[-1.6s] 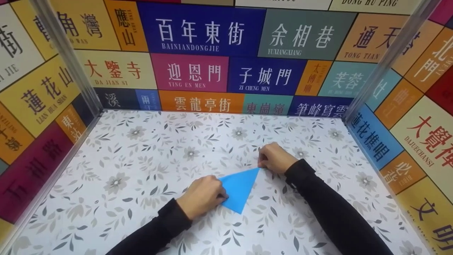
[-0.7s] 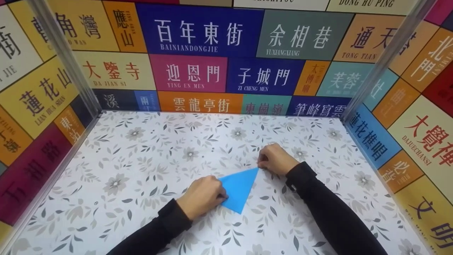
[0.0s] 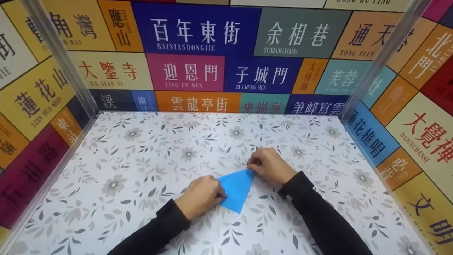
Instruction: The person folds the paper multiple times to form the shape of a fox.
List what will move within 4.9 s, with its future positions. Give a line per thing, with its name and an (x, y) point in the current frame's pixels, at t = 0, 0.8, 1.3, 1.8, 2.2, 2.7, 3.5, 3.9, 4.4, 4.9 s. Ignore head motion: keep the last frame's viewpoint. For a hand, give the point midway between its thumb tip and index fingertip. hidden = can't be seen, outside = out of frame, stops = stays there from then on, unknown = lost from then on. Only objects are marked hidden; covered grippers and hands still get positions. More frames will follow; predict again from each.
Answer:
left hand: (230, 194) (230, 195) (230, 190) (229, 170) (234, 168) (231, 169) (228, 170) (225, 171) (221, 172) (219, 174)
right hand: (252, 163) (243, 182) stops

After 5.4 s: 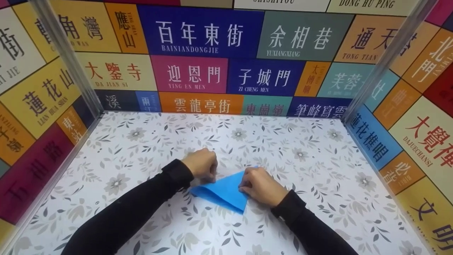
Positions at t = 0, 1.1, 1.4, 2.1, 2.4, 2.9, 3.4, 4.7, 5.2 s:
left hand: (218, 176) (212, 178) (209, 179) (206, 180) (202, 182) (196, 184) (192, 185) (191, 185) (209, 177)

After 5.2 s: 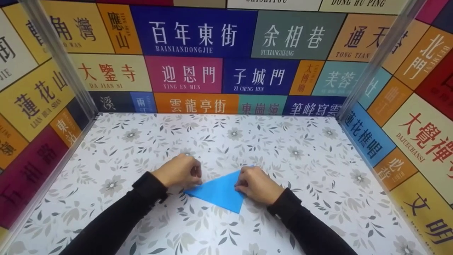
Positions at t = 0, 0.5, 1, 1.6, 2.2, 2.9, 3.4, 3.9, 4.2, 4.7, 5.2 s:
blue origami paper: (224, 191) (225, 191) (225, 190) (225, 190) (225, 189) (226, 178) (225, 172) (225, 166) (225, 169) (224, 170) (221, 165)
left hand: (205, 177) (220, 177) (221, 181) (221, 180) (223, 174) (224, 164) (225, 159) (227, 158) (229, 159) (228, 159) (223, 156)
right hand: (240, 185) (240, 185) (240, 185) (240, 185) (239, 184) (240, 162) (235, 157) (235, 159) (234, 161) (234, 161) (239, 157)

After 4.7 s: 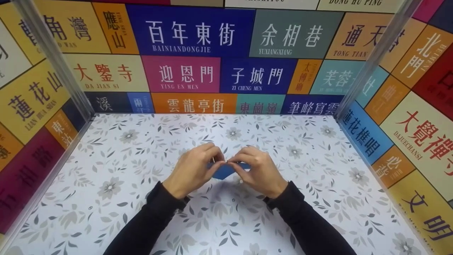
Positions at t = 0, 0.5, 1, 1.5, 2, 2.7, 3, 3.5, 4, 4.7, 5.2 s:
blue origami paper: (224, 171) (221, 166) (217, 162) (214, 159) (211, 156) (198, 148) (202, 151) (216, 163) (223, 167) (226, 169) (229, 170)
left hand: (227, 159) (223, 156) (217, 152) (212, 149) (208, 146) (195, 139) (201, 143) (217, 154) (225, 157) (228, 159) (229, 159)
right hand: (234, 161) (239, 157) (246, 153) (252, 148) (256, 147) (263, 142) (260, 141) (245, 149) (237, 158) stops

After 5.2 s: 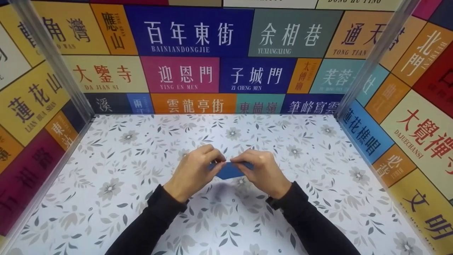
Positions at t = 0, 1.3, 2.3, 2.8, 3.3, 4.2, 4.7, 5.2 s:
blue origami paper: (229, 171) (229, 169) (247, 155) (247, 154) (242, 160) (230, 169) (227, 172) (226, 177)
left hand: (228, 160) (219, 155) (194, 139) (195, 139) (210, 146) (219, 159) (217, 157) (213, 159)
right hand: (237, 160) (243, 156) (262, 145) (262, 144) (256, 150) (245, 157) stops

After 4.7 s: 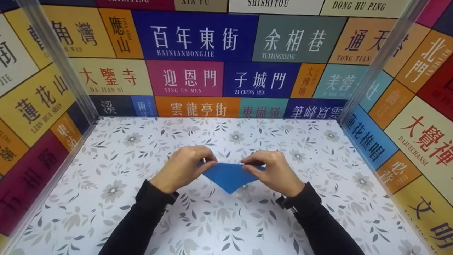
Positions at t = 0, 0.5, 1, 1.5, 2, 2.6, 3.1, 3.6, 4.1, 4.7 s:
blue origami paper: (231, 176) (229, 180) (227, 187) stops
left hand: (221, 160) (217, 163) (215, 170) (213, 172) (213, 172) (220, 179) (220, 188) stops
right hand: (247, 162) (249, 161) (245, 169) (240, 184) (240, 188) (239, 188) (240, 189) (238, 191) (233, 201) (235, 204)

